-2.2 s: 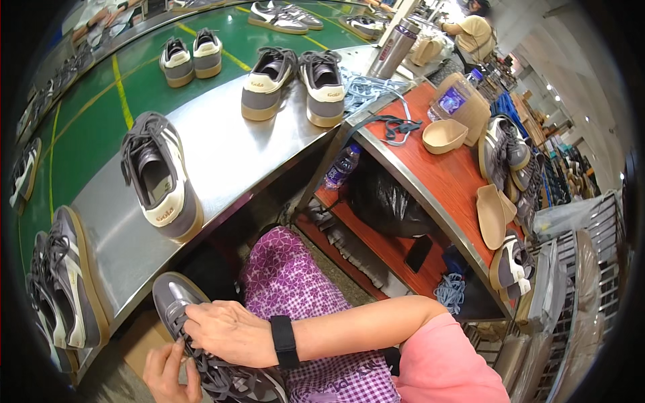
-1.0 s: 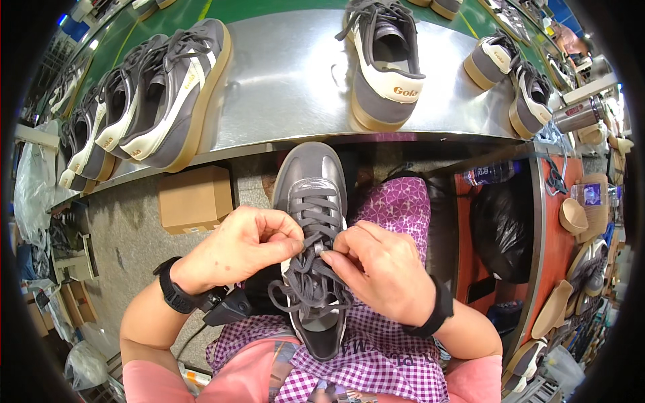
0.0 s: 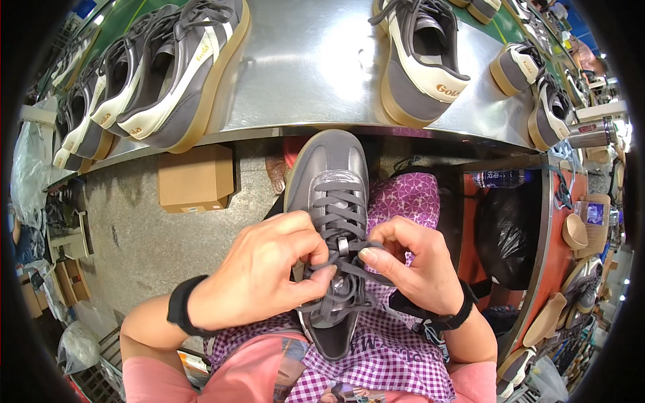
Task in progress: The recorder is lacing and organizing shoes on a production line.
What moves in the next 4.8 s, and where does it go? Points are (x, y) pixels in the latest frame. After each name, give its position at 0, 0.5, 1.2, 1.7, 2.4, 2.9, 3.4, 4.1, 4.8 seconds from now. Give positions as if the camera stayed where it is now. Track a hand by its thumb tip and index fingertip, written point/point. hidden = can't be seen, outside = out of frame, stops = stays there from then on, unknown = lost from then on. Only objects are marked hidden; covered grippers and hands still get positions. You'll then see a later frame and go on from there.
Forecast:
left hand: (322, 272)/(312, 261) (318, 281)/(315, 268) (304, 276)/(318, 263) (317, 304)/(319, 296) (298, 295)/(291, 278) (310, 290)/(304, 260) (301, 385)/(291, 370) (304, 329)/(297, 292) (305, 366)/(305, 347)
right hand: (365, 252)/(370, 249) (390, 234)/(372, 239) (367, 300)/(375, 289) (382, 245)/(366, 249) (355, 315)/(356, 300) (357, 311)/(358, 287) (450, 351)/(433, 346) (405, 290)/(391, 291) (407, 277)/(410, 264)

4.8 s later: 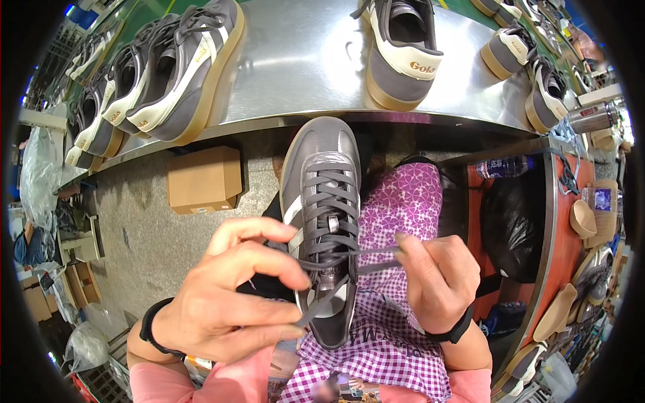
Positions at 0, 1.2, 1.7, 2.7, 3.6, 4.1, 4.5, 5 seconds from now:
grey sneaker with white stripes: (324, 230) (320, 236) (318, 221) (304, 244) (275, 34) (252, 42) stops
grey sneaker with white stripes: (401, 52) (401, 52) (401, 52) (401, 52) (401, 52) (341, 172) (331, 226) (328, 230)
left hand: (291, 348)/(290, 327) (292, 287)/(294, 256) (388, 352)/(382, 329) (313, 270)/(284, 274) (253, 28)/outside (325, 229)/(286, 144) (304, 278)/(281, 211) (311, 286)/(319, 210)
right hand: (399, 259)/(399, 244) (349, 317)/(355, 301) (519, 278)/(558, 232) (375, 281)/(387, 224) (429, 42)/(450, 34) (356, 236)/(383, 152) (344, 288)/(363, 222) (358, 239)/(364, 200)

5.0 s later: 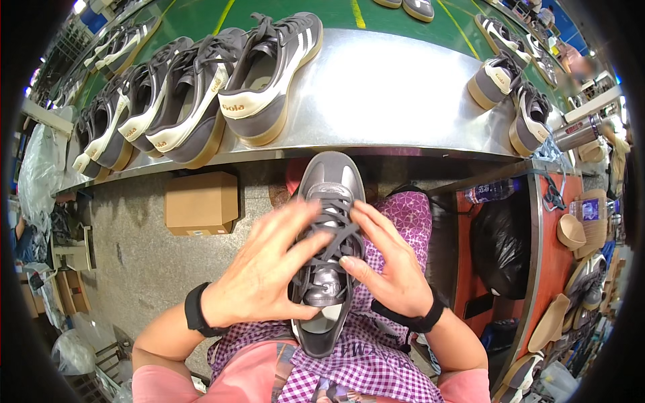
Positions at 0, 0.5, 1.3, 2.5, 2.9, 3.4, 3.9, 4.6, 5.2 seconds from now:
left hand: (311, 301)/(321, 231) (320, 312)/(318, 296) (322, 256)/(312, 241) (310, 270)/(298, 247) (302, 269)/(293, 262) (310, 299)/(312, 291) (315, 307)/(327, 286) (327, 290)/(321, 274) (297, 280)/(293, 260)
right hand: (355, 257)/(360, 224) (358, 227)/(355, 210) (359, 261)/(359, 233) (354, 265)/(363, 262) (339, 278)/(355, 259) (405, 222)/(414, 218) (363, 252)/(365, 240) (371, 263)/(365, 244) (348, 285)/(359, 271)

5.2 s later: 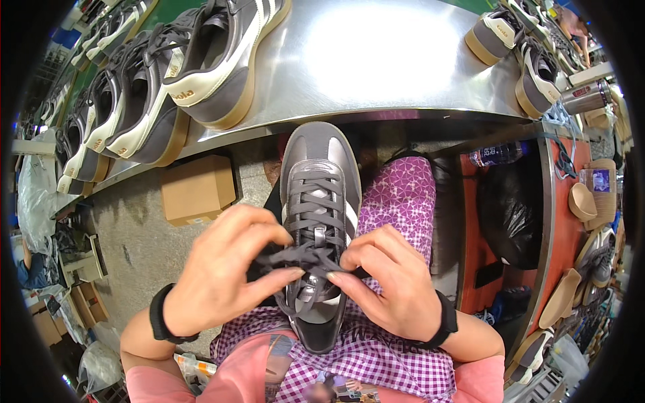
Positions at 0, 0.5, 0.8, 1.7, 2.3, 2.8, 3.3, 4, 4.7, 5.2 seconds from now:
grey sneaker with white stripes: (319, 237) (318, 239) (319, 238) (320, 242) (322, 243) (320, 243) (320, 245) (308, 257) (324, 241) (319, 231)
left hand: (286, 277)/(278, 255) (283, 271)/(292, 252) (295, 310)/(291, 290) (330, 319)/(309, 294) (275, 356)/(270, 351) (305, 355)/(290, 348) (288, 307)/(283, 285) (257, 381)/(245, 366) (301, 290)/(286, 287) (365, 357)/(387, 330)
right hand: (342, 278)/(353, 262) (345, 280)/(345, 275) (368, 237)/(378, 222) (407, 346)/(391, 336) (365, 310)/(363, 293) (357, 272)/(362, 262) (379, 273)/(375, 256) (331, 322)/(330, 300) (323, 295)/(319, 275) unknown

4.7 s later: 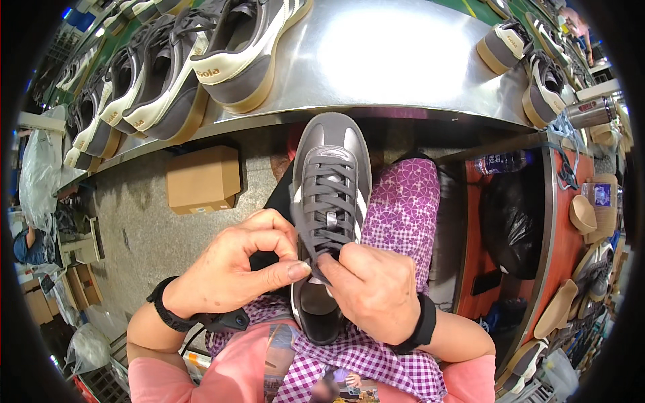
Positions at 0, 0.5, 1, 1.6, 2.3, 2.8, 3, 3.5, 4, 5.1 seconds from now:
grey sneaker with white stripes: (248, 48) (248, 48) (248, 48) (248, 48) (248, 48) (256, 26) (262, 36) (262, 61) outside outside
grey sneaker with white stripes: (329, 228) (331, 218) (329, 223) (329, 223) (326, 227) (330, 225) (374, 203) (342, 76) outside outside
grey sneaker with white stripes: (143, 9) (143, 9) (143, 9) (143, 9) (143, 9) (143, 9) (143, 9) (143, 9) (143, 9) outside
grey sneaker with white stripes: (168, 5) (168, 5) (168, 5) (168, 5) (168, 5) (168, 5) (168, 5) (168, 5) (168, 5) outside
left hand: (304, 274)/(288, 271) (363, 348)/(387, 320) (350, 378)/(362, 365) outside/(355, 391) (316, 296)/(314, 283) (252, 84)/(257, 34) (255, 107)/(272, 53) (297, 190)/(296, 140) outside outside

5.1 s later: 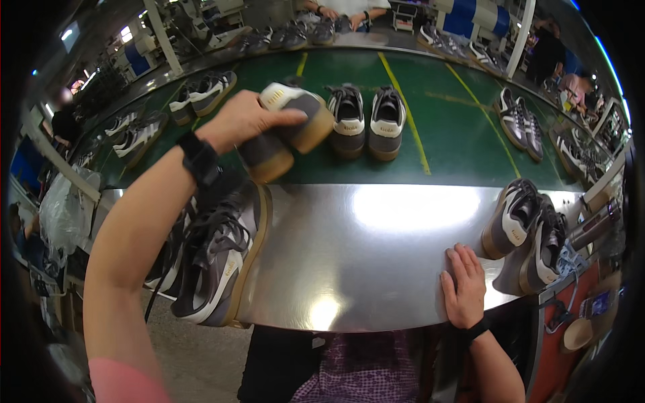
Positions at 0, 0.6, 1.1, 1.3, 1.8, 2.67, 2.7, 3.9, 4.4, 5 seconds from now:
grey sneaker with white stripes: (260, 151) (322, 261) (305, 267) (309, 343) (319, 397) (312, 402) stops
grey sneaker with white stripes: (299, 116) (385, 262) stops
left hand: (304, 123)/(285, 120) (343, 281)/(334, 251) (282, 278)/(276, 232) (283, 365)/(275, 318) outside/(294, 388) outside outside outside outside outside
right hand: (447, 278)/(453, 254) (441, 266)/(448, 246) (432, 285)/(439, 264) (351, 387)/(370, 347) outside/(344, 394) outside outside outside outside outside

